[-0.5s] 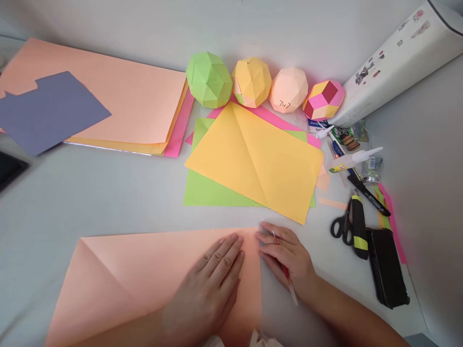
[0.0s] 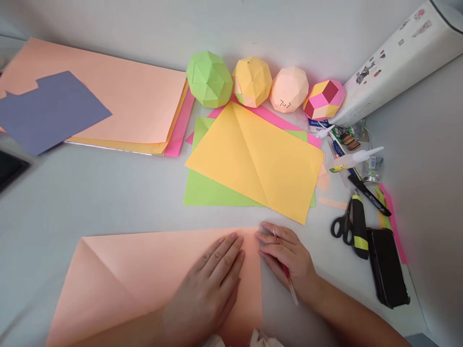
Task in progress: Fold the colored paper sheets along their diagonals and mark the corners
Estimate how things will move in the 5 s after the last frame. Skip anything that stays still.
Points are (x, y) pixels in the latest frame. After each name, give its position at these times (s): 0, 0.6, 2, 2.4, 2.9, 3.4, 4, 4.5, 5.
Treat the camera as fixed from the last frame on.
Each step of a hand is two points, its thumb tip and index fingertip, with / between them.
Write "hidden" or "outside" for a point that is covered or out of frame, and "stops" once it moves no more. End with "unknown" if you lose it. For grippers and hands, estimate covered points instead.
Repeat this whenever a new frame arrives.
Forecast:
red pen: (288, 277) (288, 277) (258, 252) (254, 242) stops
left hand: (235, 274)/(246, 256) (235, 273)/(245, 256) (242, 278)/(243, 253) stops
right hand: (265, 251)/(259, 252) (267, 251)/(259, 252) (256, 236)/(231, 223) (228, 230)/(241, 239) stops

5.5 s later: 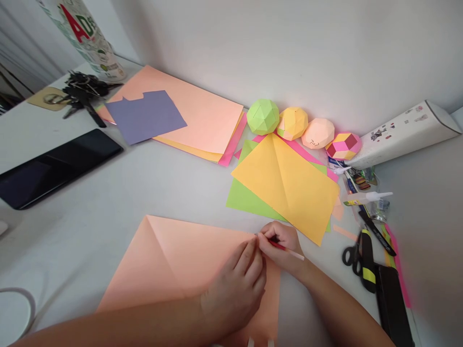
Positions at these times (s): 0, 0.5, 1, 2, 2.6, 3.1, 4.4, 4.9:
peach paper sheet with diagonal crease: (194, 285) (197, 283) (204, 273) (206, 277) (206, 281) (206, 283) (210, 252) (208, 256)
red pen: (284, 249) (292, 233) (304, 233) (274, 251) (290, 258) (306, 258) (298, 298) (298, 298)
left hand: (263, 287)/(267, 259) (266, 288)/(265, 259) (266, 287)/(265, 267) (254, 278)/(272, 263) (260, 282)/(264, 271) (256, 276)/(268, 260) (250, 259)/(265, 250) (261, 290)/(260, 289)
right hand: (260, 235)/(269, 245) (277, 222)/(282, 230) (299, 222)/(286, 229) (272, 257)/(272, 255) (272, 254)/(274, 245) (295, 241)/(292, 243) (277, 276)/(274, 277) (274, 282)/(271, 282)

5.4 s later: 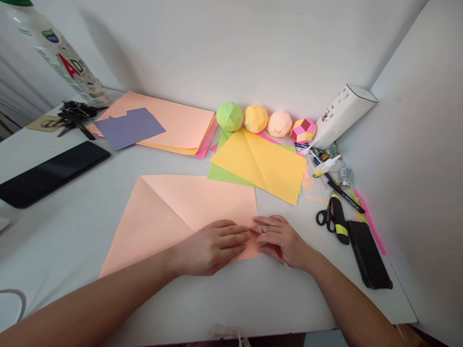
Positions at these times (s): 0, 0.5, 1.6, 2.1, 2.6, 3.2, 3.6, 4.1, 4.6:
red pen: (275, 251) (274, 255) (282, 253) stops
left hand: (238, 254)/(249, 253) (238, 259)/(248, 254) (237, 253)/(250, 245) (237, 250)/(251, 236) (238, 254)/(251, 243) (238, 256)/(251, 246) (238, 255)/(250, 247) (238, 256)/(246, 252) (239, 256)/(246, 253)
right hand: (259, 245)/(255, 244) (259, 245)/(255, 247) (260, 243)/(261, 249) stops

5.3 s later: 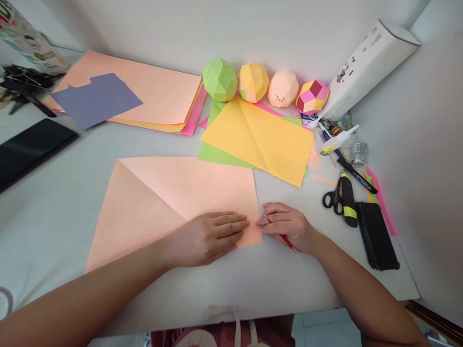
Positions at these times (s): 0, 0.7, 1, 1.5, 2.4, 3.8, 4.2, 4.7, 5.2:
red pen: (287, 241) (287, 241) (286, 240) (287, 242) (287, 241) (285, 241) (285, 239) (285, 240) (260, 263)
left hand: (238, 244)/(246, 240) (238, 244)/(247, 241) (237, 244)/(246, 241) (237, 245)/(244, 243) (237, 244)/(241, 245) (228, 239)/(236, 249) (227, 238)/(233, 250) (227, 240)/(229, 253) (224, 236)/(219, 252)
right hand: (265, 230)/(262, 237) (264, 232)/(262, 237) (264, 232)/(261, 236) (263, 233)/(261, 237) (263, 231)/(261, 236) (262, 233)/(259, 234) (263, 233)/(259, 233) (263, 234)/(258, 234) (243, 251)/(230, 261)

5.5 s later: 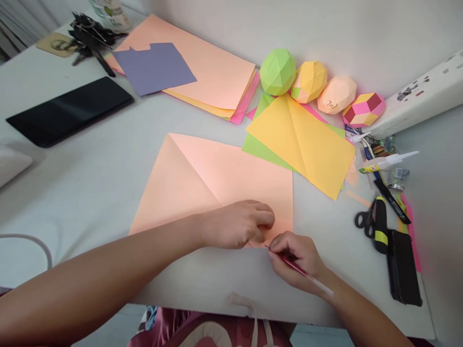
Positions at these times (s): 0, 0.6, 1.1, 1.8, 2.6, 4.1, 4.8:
peach paper sheet with diagonal crease: (219, 191) (218, 191) (218, 191) (217, 191) (218, 190) (247, 220) (279, 240)
red pen: (299, 270) (294, 273) (293, 273) (292, 273) (295, 270) (321, 284) (325, 263)
right hand: (273, 252)/(275, 256) (271, 252)/(274, 263) (272, 251)/(275, 263) (273, 252)/(275, 264) (272, 253)/(276, 262) (307, 265)/(303, 253) (311, 248)/(315, 232)

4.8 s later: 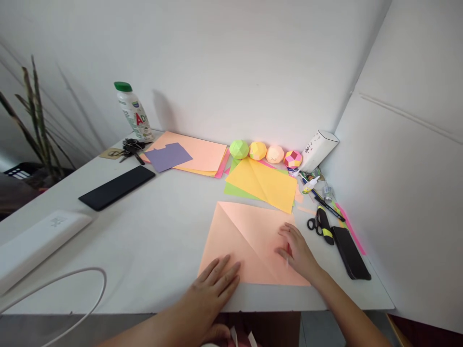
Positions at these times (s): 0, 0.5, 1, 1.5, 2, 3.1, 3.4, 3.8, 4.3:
peach paper sheet with diagonal crease: (253, 244) (262, 255) (263, 248) (259, 239) (257, 234) stops
red pen: (288, 254) (247, 219) (252, 228) (250, 233) stops
left hand: (229, 340)/(245, 278) (237, 277)/(242, 268) (235, 239)/(238, 224) (235, 248)/(239, 220) (241, 247)/(231, 219) (239, 246)/(228, 219) (238, 251)/(227, 218) stops
right hand: (278, 247)/(277, 234) (238, 217)/(240, 210) (245, 217)/(240, 219) (244, 223)/(237, 222) (242, 227)/(234, 224) stops

